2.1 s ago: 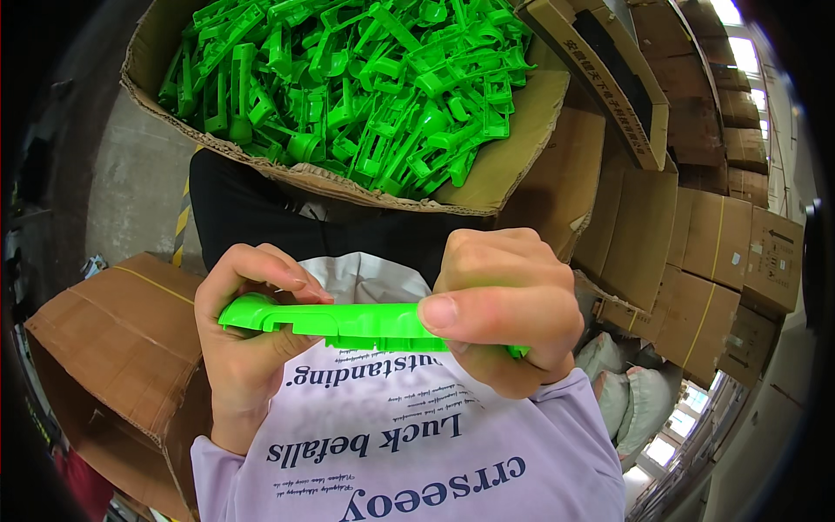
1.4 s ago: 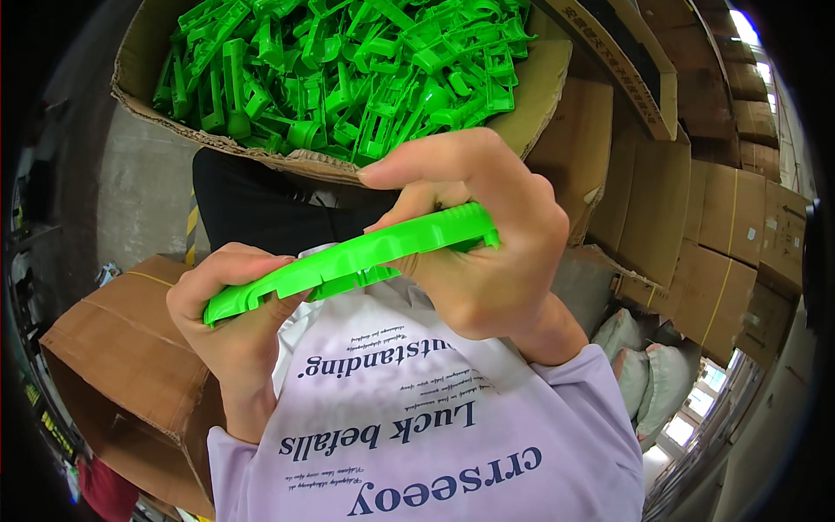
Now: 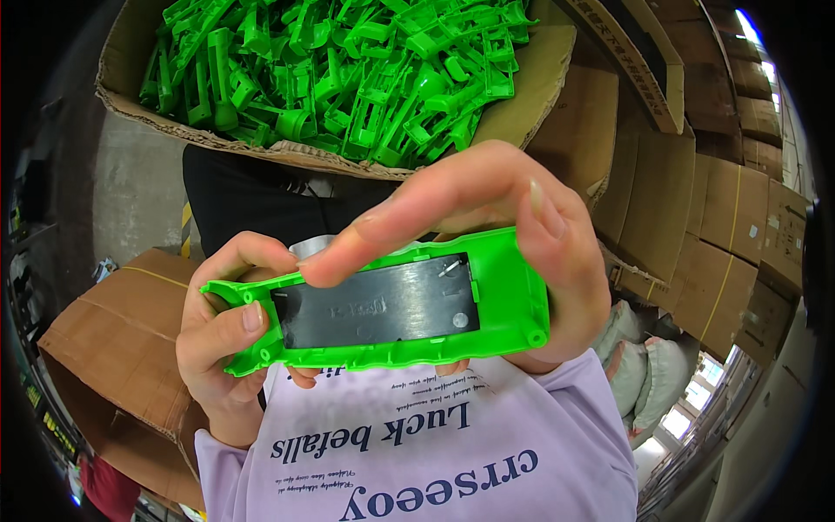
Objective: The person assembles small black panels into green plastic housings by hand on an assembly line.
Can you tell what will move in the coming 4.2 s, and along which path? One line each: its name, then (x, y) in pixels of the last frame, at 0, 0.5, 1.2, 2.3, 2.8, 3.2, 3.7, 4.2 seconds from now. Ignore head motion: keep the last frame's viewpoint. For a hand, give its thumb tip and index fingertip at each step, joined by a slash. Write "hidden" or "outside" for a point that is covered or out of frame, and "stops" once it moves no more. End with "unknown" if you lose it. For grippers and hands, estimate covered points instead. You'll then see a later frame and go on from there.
green plastic housing with black panel: (378, 307) (381, 297) (466, 244) (463, 241) (460, 238) (458, 237) (462, 236) (417, 214)
left hand: (252, 311)/(289, 258) (259, 312)/(286, 253) (391, 285)/(410, 284) (390, 281)/(409, 280) (391, 280)/(409, 278) (393, 279)/(411, 276) (394, 280)/(410, 278) (353, 259)/(349, 221)
right hand: (539, 201)/(376, 222) (544, 178)/(376, 210) (553, 107)/(511, 215) (550, 125)/(492, 225) unknown

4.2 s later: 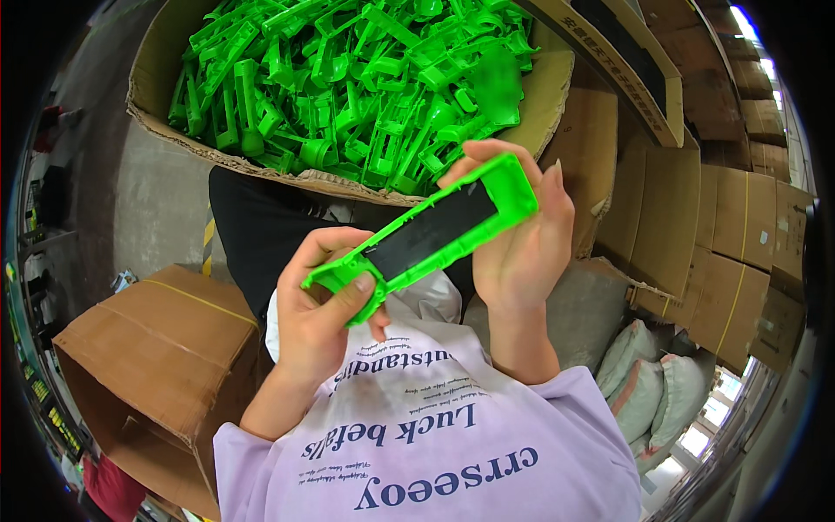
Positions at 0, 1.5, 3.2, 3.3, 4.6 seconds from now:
green plastic housing with black panel: (428, 235) (413, 281) hidden hidden hidden
left hand: (373, 274)/(369, 242) (346, 293)/(337, 254) (248, 79)/(241, 73) (237, 74)/(230, 70) (262, 201)/(275, 193)
right hand: (575, 166)/(470, 141) (542, 284)/(486, 209) (645, 238)/(631, 241) (645, 238)/(629, 244) (588, 38)/(606, 30)

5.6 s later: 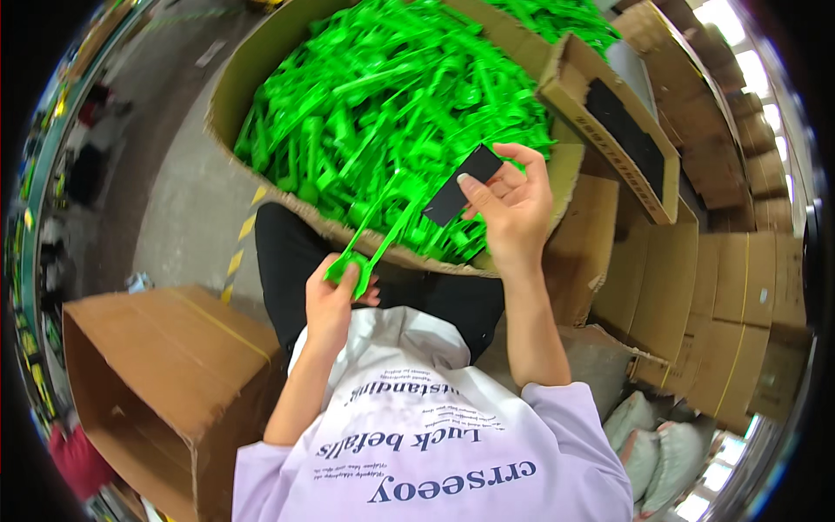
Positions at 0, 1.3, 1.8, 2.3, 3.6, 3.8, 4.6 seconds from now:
green plastic housing: (376, 235) (381, 236) (381, 236) (380, 239) (397, 249) (400, 252) (412, 244)
small black panel: (463, 184) (377, 243) (374, 243) (384, 237) (402, 244) (404, 248) (417, 240)
left hand: (356, 263)/(361, 266) (355, 259)/(358, 265) (356, 255)/(361, 266) (358, 258)/(358, 269) (366, 259)/(368, 267) (370, 264)/(374, 271) (383, 252)/(385, 259)
right hand: (465, 177)/(492, 152) (384, 231)/(400, 227) (384, 233)/(398, 230) (400, 215)/(410, 221) (426, 229)/(456, 227) (430, 233)/(456, 231) (443, 226)/(473, 225)

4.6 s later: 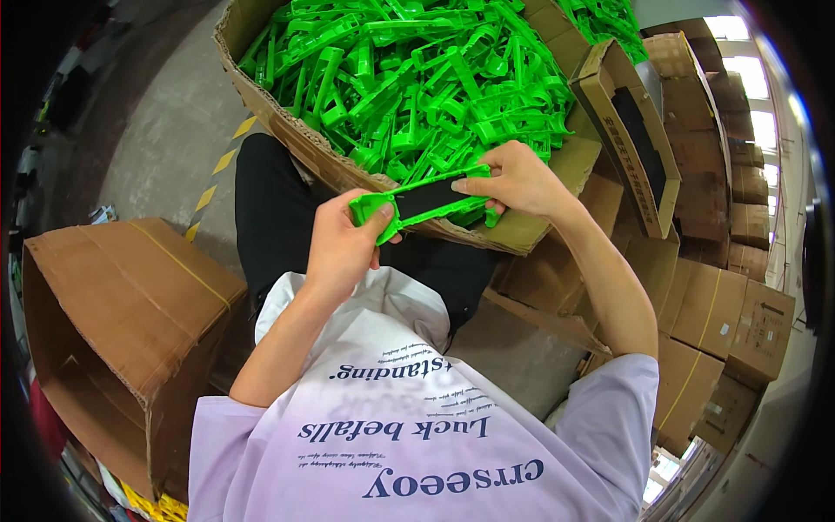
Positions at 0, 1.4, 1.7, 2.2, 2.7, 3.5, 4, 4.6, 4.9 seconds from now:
green plastic housing: (424, 201) (453, 283) (461, 311) (449, 293) (438, 300) (479, 303) hidden hidden hidden
small black panel: (431, 198) (456, 281) (465, 311) (456, 294) (435, 299) hidden hidden hidden hidden
left hand: (392, 204)/(392, 212) (353, 251)/(360, 256) (354, 288)/(348, 278) (356, 280)/(354, 269) (395, 295)/(408, 289) (451, 314)/(474, 275) (488, 120)/(474, 118) (408, 85)/(398, 81) (397, 117)/(384, 113)
right hand: (460, 189)/(489, 194) (570, 253)/(525, 303) (611, 354)/(520, 304) (591, 331)/(503, 280) (473, 298)/(470, 282) (499, 319)/(502, 307) (610, 337)/(591, 339) (597, 318)/(597, 312) (594, 315)/(597, 306)

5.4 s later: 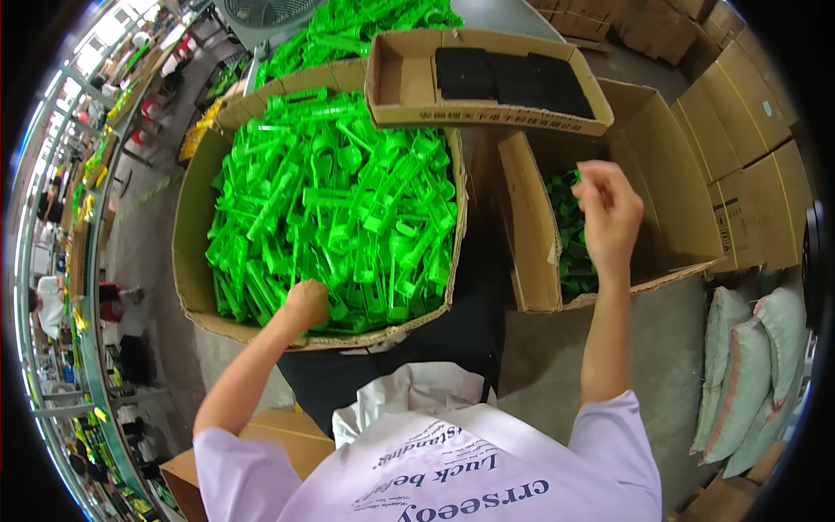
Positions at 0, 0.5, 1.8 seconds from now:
green plastic housing: (334, 309) (319, 347) (341, 334)
left hand: (320, 309)/(314, 306) (284, 361)/(286, 352) (324, 359)/(341, 353)
right hand: (584, 180)/(582, 169) (475, 100)/(481, 83) (329, 307)/(335, 281)

